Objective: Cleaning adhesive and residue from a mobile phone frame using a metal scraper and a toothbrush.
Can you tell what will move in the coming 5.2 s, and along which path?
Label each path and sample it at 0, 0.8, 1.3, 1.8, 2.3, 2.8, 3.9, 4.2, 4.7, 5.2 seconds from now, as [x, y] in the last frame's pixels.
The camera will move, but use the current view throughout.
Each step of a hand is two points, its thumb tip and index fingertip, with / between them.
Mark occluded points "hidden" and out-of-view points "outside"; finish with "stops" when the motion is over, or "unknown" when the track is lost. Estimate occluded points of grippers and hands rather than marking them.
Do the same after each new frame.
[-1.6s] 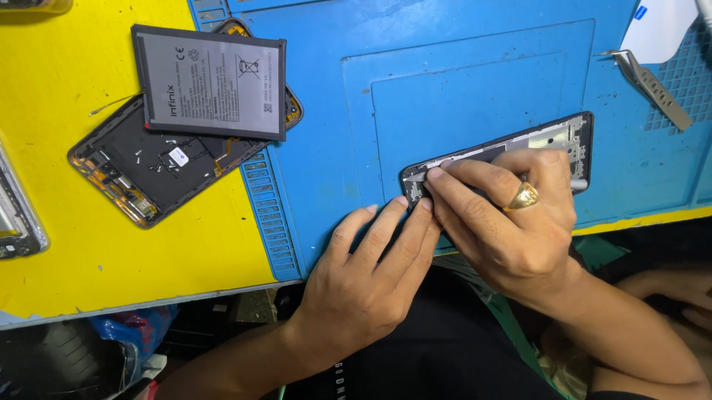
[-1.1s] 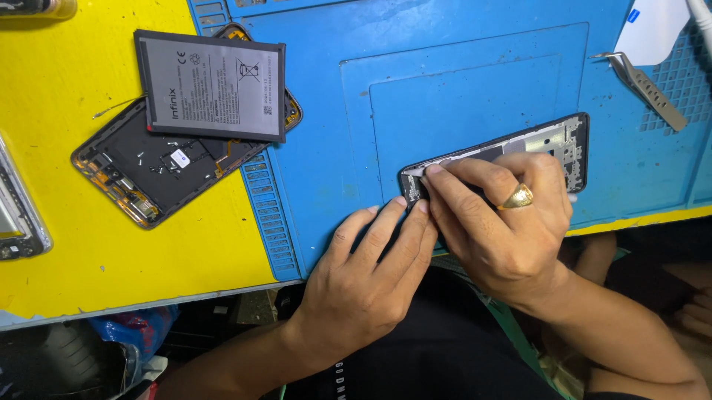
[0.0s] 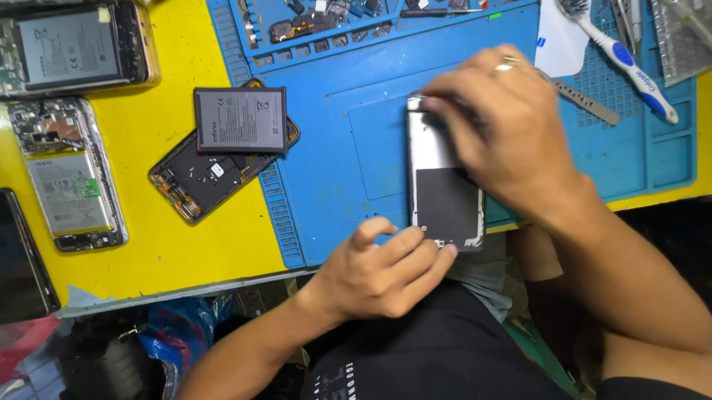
phone frame: [445, 172] [415, 159] [412, 157] [412, 157] [413, 156] [414, 157] [418, 165] [425, 167] [428, 172] [416, 209]
metal scraper: hidden [532, 192] [524, 184] [519, 182] [528, 197] [526, 194] [585, 186] [565, 155] [571, 165] [523, 199]
left hand: [443, 247]/[449, 250] [419, 247]/[423, 189] [421, 243]/[422, 189] [424, 241]/[421, 182] [424, 241]/[422, 182] [423, 240]/[423, 174] [389, 260]/[350, 265] [415, 210]/[453, 199] [424, 193]/[460, 148] [416, 188]/[391, 109]
right hand: [429, 95]/[432, 94] [448, 236]/[440, 224] [443, 235]/[434, 223] [444, 230]/[430, 223] [440, 233]/[433, 223] [437, 223]/[430, 213] [465, 199]/[464, 189] [512, 140]/[514, 141] [522, 143]/[522, 142] [466, 200]/[466, 189]

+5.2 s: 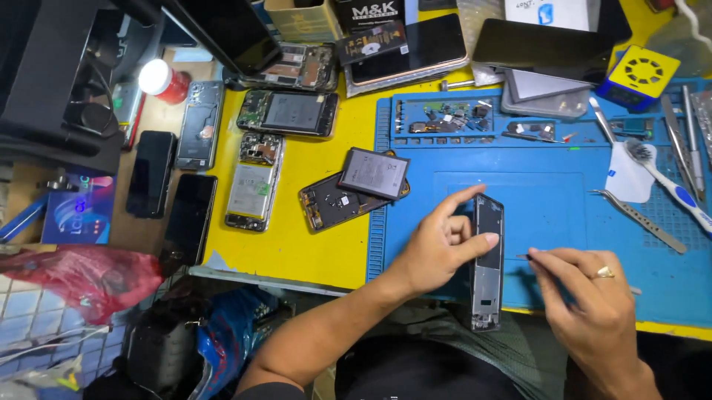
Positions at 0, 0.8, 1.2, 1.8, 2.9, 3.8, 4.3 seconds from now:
metal scraper: [578, 273] [619, 281] [617, 274] [616, 254] [619, 254] [613, 224] [624, 303]
left hand: [493, 237]/[484, 186] [498, 247]/[489, 202] [500, 248]/[492, 203] [500, 248]/[491, 203] stops
right hand: [529, 265]/[531, 255] [518, 267]/[521, 258] [519, 266]/[521, 254] [517, 244]/[520, 235] [517, 238]/[520, 232] [516, 214]/[519, 209] [523, 293]/[524, 280]

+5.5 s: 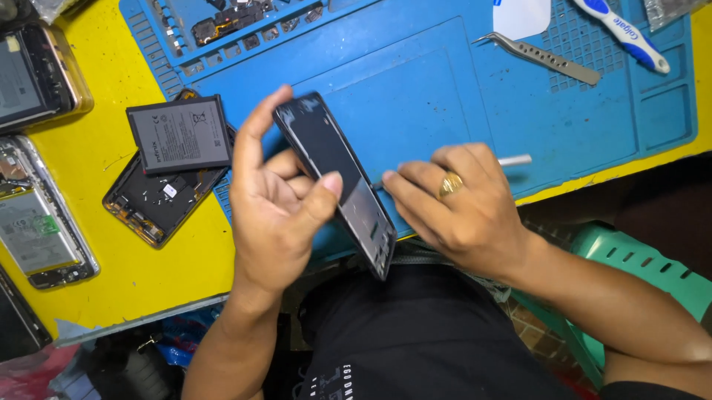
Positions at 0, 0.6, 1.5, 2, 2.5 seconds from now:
phone frame: [336, 183] [331, 168] [335, 169] [330, 173] [324, 172]
metal scraper: [508, 161] [507, 186] [504, 183] [500, 175] [445, 114]
left hand: [341, 178]/[285, 98] [341, 162]/[280, 87] [344, 164]/[282, 87] [333, 170]/[271, 92] [282, 188]/[246, 137]
right hand: [389, 188]/[390, 180] [402, 219]/[399, 203] [397, 208]/[395, 196] [390, 197]/[391, 187] [360, 185]/[362, 115]

